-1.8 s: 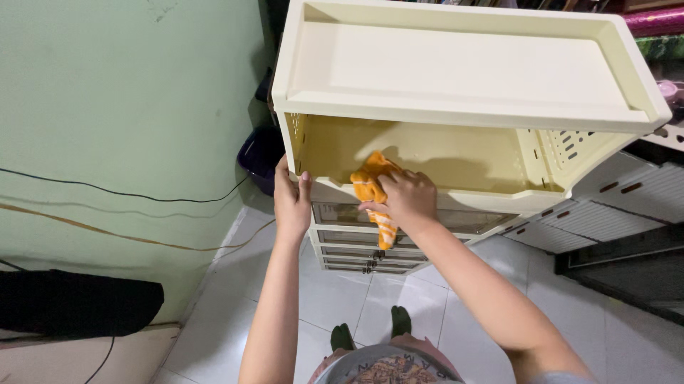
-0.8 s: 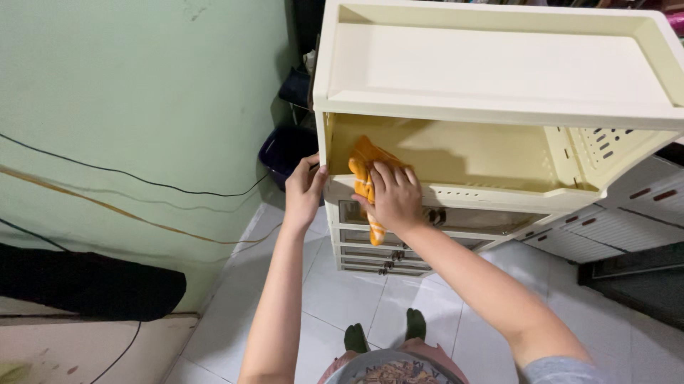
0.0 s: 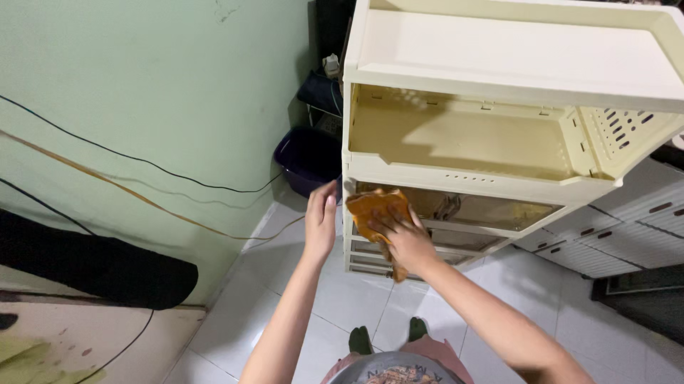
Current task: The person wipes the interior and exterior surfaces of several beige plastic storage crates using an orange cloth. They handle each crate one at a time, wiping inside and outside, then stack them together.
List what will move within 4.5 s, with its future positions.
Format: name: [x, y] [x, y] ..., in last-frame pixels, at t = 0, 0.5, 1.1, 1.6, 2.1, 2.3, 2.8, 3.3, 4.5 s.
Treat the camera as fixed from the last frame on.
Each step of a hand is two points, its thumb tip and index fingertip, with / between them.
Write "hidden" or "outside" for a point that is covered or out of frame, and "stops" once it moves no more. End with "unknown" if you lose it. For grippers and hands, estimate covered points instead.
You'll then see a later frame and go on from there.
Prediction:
orange cloth with white stripes: [381, 220] [382, 250] [401, 250] [404, 233] [435, 82] [500, 94] [590, 93] [424, 55] [643, 53]
left hand: [331, 198]/[332, 186] [382, 245]/[379, 234] [393, 269]/[385, 230] [384, 218]/[379, 204] [378, 97]/[381, 63] [367, 99]/[381, 74] [367, 91]/[374, 77] [357, 93]/[369, 71] [607, 117]/[586, 88]
right hand: [382, 239]/[369, 220] [391, 261]/[386, 228] [415, 266]/[411, 234] [406, 225]/[397, 212] [386, 112]/[393, 62] [446, 127]/[463, 76] [515, 96]/[534, 74] [373, 69]/[370, 35] [580, 81]/[577, 43]

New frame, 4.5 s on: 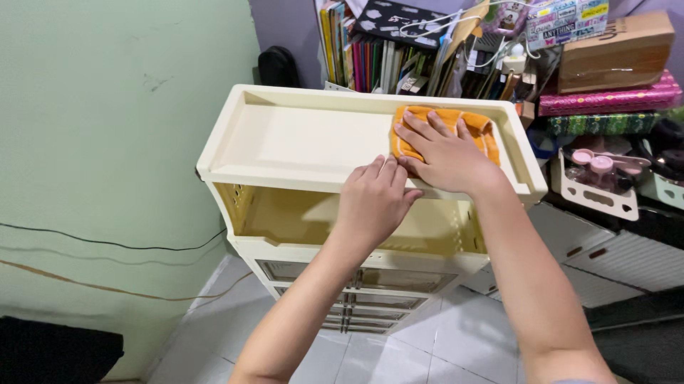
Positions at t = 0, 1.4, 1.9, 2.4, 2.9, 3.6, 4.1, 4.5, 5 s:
orange cloth with white stripes: [447, 137] [452, 194] [454, 196] [336, 192] [376, 194] [249, 187] [221, 179] [240, 252] [322, 264]
left hand: [415, 195]/[396, 170] [394, 191]/[393, 175] [254, 187]/[253, 173] [253, 194]/[260, 180] [182, 193]/[189, 168] [160, 192]/[166, 165] [122, 200]/[173, 163] [205, 238]/[219, 223] [220, 240]/[210, 227]
right hand: [404, 161]/[402, 128] [409, 194]/[412, 175] [404, 211]/[427, 180] [287, 208]/[300, 177] [334, 210]/[348, 181] [210, 205]/[212, 170] [191, 197]/[172, 195] [220, 271]/[215, 263] [321, 273]/[301, 260]

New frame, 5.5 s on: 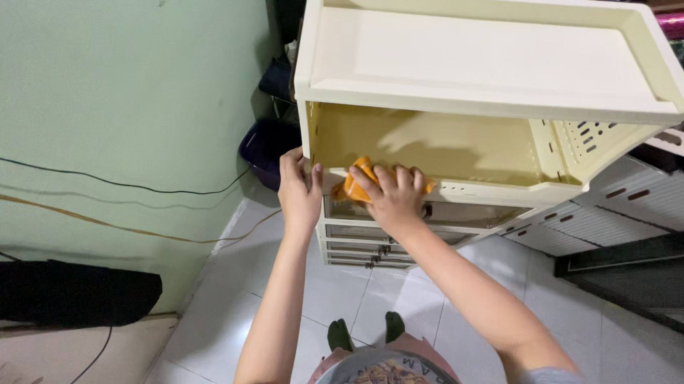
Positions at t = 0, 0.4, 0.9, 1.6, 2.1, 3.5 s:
orange cloth with white stripes: [374, 181] [437, 193] [486, 192] [525, 181] [499, 177] [501, 175]
left hand: [317, 167]/[305, 154] [315, 169]/[293, 151] [452, 189]/[452, 183] [455, 193]/[456, 184] [440, 183]/[435, 177] [445, 182]/[434, 162]
right hand: [358, 196]/[352, 170] [419, 208]/[425, 173] [462, 210]/[468, 178] [510, 172]/[533, 149] [453, 188]/[463, 173] [459, 190]/[459, 174]

